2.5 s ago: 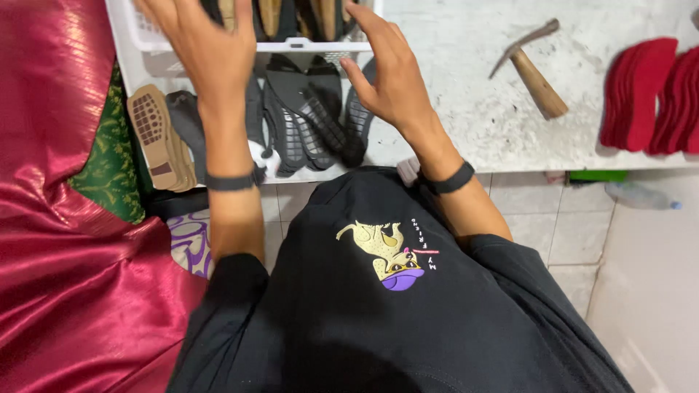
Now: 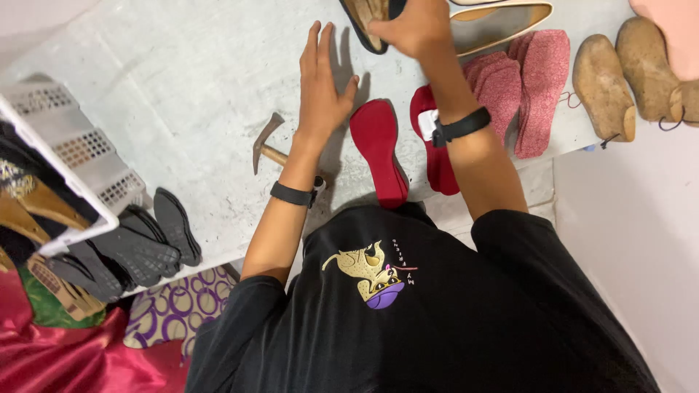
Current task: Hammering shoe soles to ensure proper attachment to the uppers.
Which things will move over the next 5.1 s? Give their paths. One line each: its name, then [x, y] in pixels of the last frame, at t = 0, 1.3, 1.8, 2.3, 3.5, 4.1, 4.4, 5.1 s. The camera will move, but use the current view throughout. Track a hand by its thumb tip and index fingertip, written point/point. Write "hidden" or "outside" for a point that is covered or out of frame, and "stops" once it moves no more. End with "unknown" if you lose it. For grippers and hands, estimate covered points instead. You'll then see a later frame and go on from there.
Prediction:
black pointed shoe with patterned toe on a wooden last: [369, 20] [211, 195] [241, 185] [278, 174] [235, 194] [231, 182] [231, 182] [226, 210]
black rubber sole with red logo: hidden hidden hidden hidden hidden hidden [141, 289] [171, 276]
left hand: [355, 78]/[329, 24] [109, 262]/[114, 241] [200, 243]/[171, 218] [246, 212]/[233, 196] [200, 284]/[176, 283] [134, 295]/[106, 303] [133, 287]/[113, 284] [187, 245]/[172, 229]
right hand: [376, 23]/outside [152, 324]/[148, 276] [198, 280]/[203, 247] [257, 246]/[258, 210] [209, 291]/[188, 282] [143, 283]/[126, 275] [131, 282]/[121, 266] [184, 290]/[182, 279]

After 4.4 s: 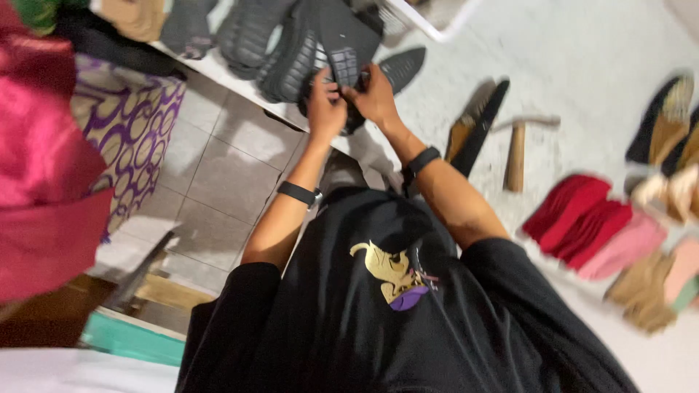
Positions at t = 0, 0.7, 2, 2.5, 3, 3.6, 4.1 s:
black pointed shoe with patterned toe on a wooden last: [476, 129] [434, 135] [419, 149] [450, 127] [462, 119] [471, 135] [466, 147]
black rubber sole with red logo: [341, 107] [484, 156] [457, 148] [486, 142] [484, 131] [503, 153] [503, 163]
hammer with wooden handle: [517, 147] [517, 147] [517, 147] [517, 147] [517, 147] [517, 147] [532, 160]
left hand: [340, 97]/[327, 70] [443, 134]/[442, 108] [460, 133]/[449, 109] [478, 108]/[475, 88] [493, 79]/[485, 88] [531, 129]/[539, 109] [518, 158]/[520, 143]
right hand: [348, 92]/[364, 72] [468, 175]/[484, 167] [439, 173]/[470, 152] [475, 184]/[511, 153] [519, 150]/[532, 128] [542, 144]/[543, 127] [521, 170]/[547, 156]

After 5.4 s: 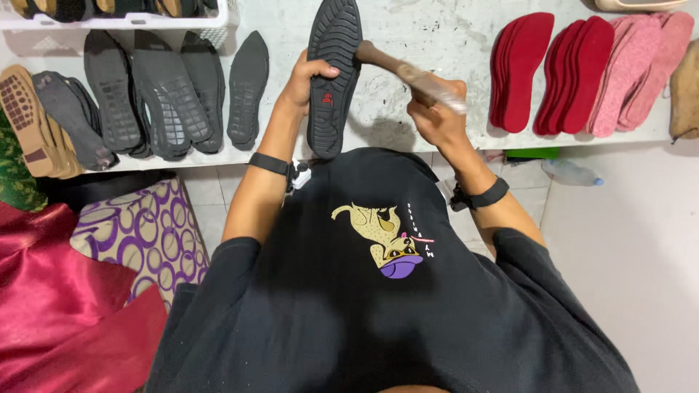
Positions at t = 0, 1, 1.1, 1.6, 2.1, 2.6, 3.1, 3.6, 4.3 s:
black pointed shoe with patterned toe on a wooden last: [330, 81] [305, 85] [306, 84] [318, 80] [351, 72] [335, 85] [319, 91] [292, 93] [306, 96]
black rubber sole with red logo: [332, 76] [307, 81] [308, 80] [321, 76] [355, 68] [350, 77] [333, 80] [308, 87] [310, 90]
hammer with wooden handle: [421, 85] [406, 35] [412, 41] [428, 27] [425, 25] [395, 46] [363, 52] [329, 77] [396, 48]
left hand: [330, 71]/[344, 54] [306, 70]/[322, 56] [307, 65]/[323, 52] [321, 61]/[332, 33] [357, 48]/[366, 27] [355, 59]/[353, 27] [348, 73]/[340, 28] [320, 65]/[320, 51] [322, 87]/[329, 56]
right hand: [414, 100]/[421, 103] [402, 46]/[402, 49] [398, 52]/[403, 50] [416, 36]/[422, 43] [423, 39]/[428, 37] [406, 53]/[411, 52] [375, 69]/[365, 56] [344, 90]/[349, 86] [386, 51]/[396, 45]

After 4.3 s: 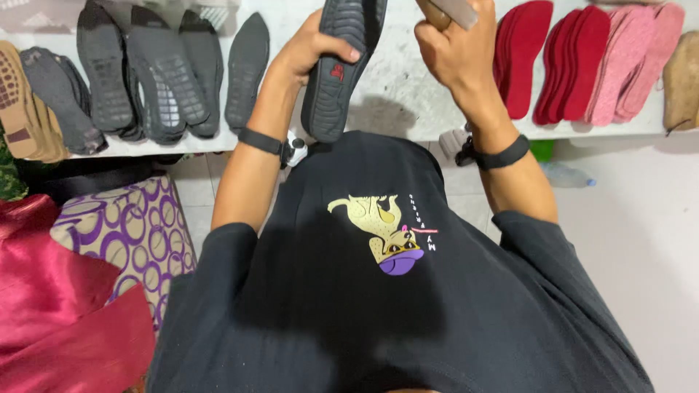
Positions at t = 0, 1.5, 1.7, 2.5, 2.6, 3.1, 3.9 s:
black pointed shoe with patterned toe on a wooden last: [334, 68] hidden hidden [324, 68] [330, 69] [376, 59] [368, 43]
black rubber sole with red logo: [340, 62] hidden hidden [329, 66] [336, 64] [385, 54] [375, 39]
hammer with wooden handle: [442, 13] [432, 71] [411, 97] [383, 138] [392, 141] [448, 105] [426, 103]
right hand: [428, 20]/[438, 13] [441, 90]/[450, 89] [420, 112]/[429, 112] [384, 140]/[401, 141] [386, 140]/[410, 142] [434, 109]/[467, 106] [427, 102]/[445, 99]

